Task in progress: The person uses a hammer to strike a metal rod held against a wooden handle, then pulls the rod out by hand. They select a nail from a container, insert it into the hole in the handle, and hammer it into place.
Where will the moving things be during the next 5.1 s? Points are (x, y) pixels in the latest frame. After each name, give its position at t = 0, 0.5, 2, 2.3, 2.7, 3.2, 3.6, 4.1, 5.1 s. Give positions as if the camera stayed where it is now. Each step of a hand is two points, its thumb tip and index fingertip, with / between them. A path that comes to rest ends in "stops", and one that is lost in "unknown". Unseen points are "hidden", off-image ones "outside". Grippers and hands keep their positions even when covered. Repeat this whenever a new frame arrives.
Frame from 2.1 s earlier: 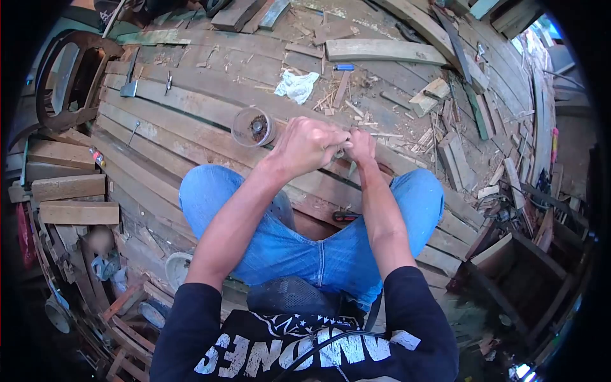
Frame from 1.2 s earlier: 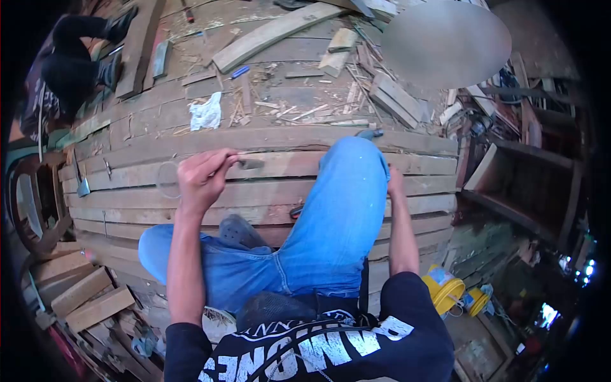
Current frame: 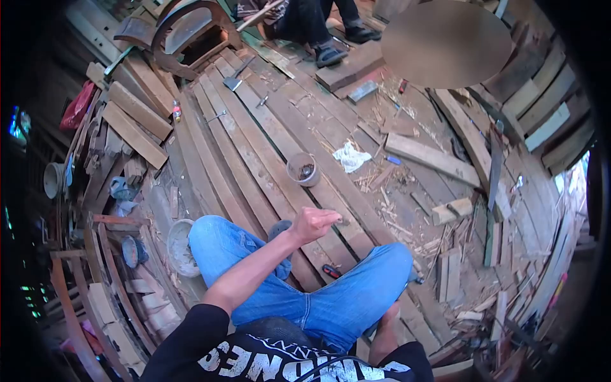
claw hammer with black handle: (414, 278) (414, 278) (368, 235) (372, 233) (369, 226) (368, 222) (368, 232) (364, 229) (374, 226)
small wooden handle with metal rod: (341, 222) (340, 218) (359, 221) (372, 226) (367, 225) (364, 221) (364, 217) (362, 215) (352, 219)
left hand: (332, 219)/(338, 218) (337, 208)/(344, 205) (362, 214)/(365, 213) (368, 223)/(377, 222) (365, 222)/(371, 218) (360, 216)/(368, 215) (366, 213)/(370, 212) (364, 211)/(368, 211) (350, 216)/(354, 213)
right hand: (386, 295)/(389, 296) (391, 298)/(397, 300) (353, 222)/(362, 219) (362, 222)/(365, 222) (360, 219)/(361, 216) (357, 219)/(359, 212) (355, 222)/(361, 219) (352, 222)/(358, 218) (353, 222)/(362, 212)

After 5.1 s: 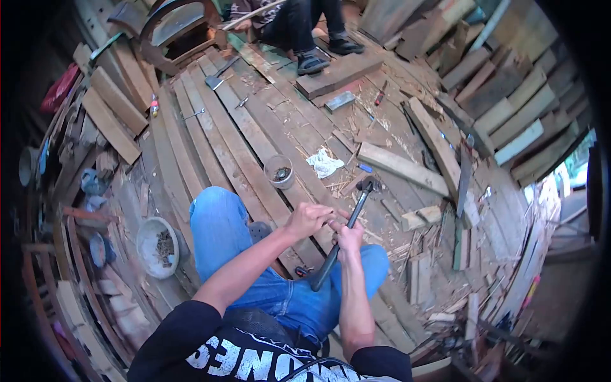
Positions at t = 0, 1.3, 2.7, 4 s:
claw hammer with black handle: (349, 227) (394, 275) (343, 237) (384, 276)
small wooden handle with metal rod: (330, 219) (322, 208) (346, 215) (333, 209)
left hand: (329, 216)/(332, 212) (323, 212)/(324, 205) (345, 208)/(349, 207) (329, 207)/(334, 205)
right hand: (330, 222)/(339, 213) (390, 257)/(393, 259) (336, 223)/(339, 222) (380, 260)/(378, 265)

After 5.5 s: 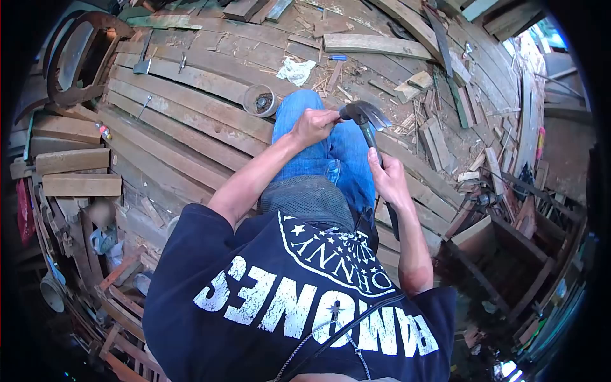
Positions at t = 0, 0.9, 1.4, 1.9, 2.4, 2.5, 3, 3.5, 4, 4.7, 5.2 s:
claw hammer with black handle: (376, 159) (375, 152) (374, 151) (374, 149) (384, 144) (384, 142) (374, 147) stops
left hand: (332, 119)/(339, 117) (359, 124)/(353, 120) (353, 121)/(346, 125) (350, 120)/(341, 125) (349, 117)/(337, 122) (348, 117)/(337, 122) (346, 119)/(340, 124) (351, 115)/(340, 121) stops
right hand: (368, 150)/(373, 172) (367, 149)/(376, 174) (367, 150)/(376, 173) (369, 144)/(377, 172) (377, 142)/(381, 171) (379, 141)/(382, 170) (371, 145)/(377, 174) (364, 143)/(374, 171) stops

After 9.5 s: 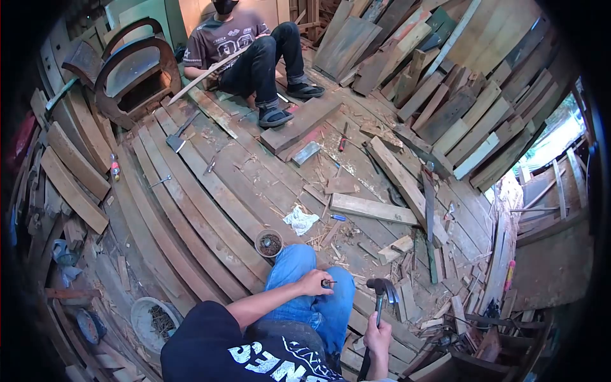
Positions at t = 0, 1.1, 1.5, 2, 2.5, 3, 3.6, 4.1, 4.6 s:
claw hammer with black handle: (376, 320) (352, 328) (357, 317) stops
left hand: (332, 292)/(330, 286) (327, 291)/(327, 283) (326, 286)/(326, 278) (327, 283)/(326, 277) (327, 281)/(325, 275) (329, 281)/(327, 275) (327, 282)/(326, 268) (321, 279)/(321, 274) (322, 279)/(322, 274)
right hand: (374, 312)/(369, 330) (348, 329)/(350, 337) (360, 305)/(363, 312) (352, 262)/(353, 265) (325, 272)/(330, 270) (341, 268)/(346, 268) (333, 279)/(336, 277) stops

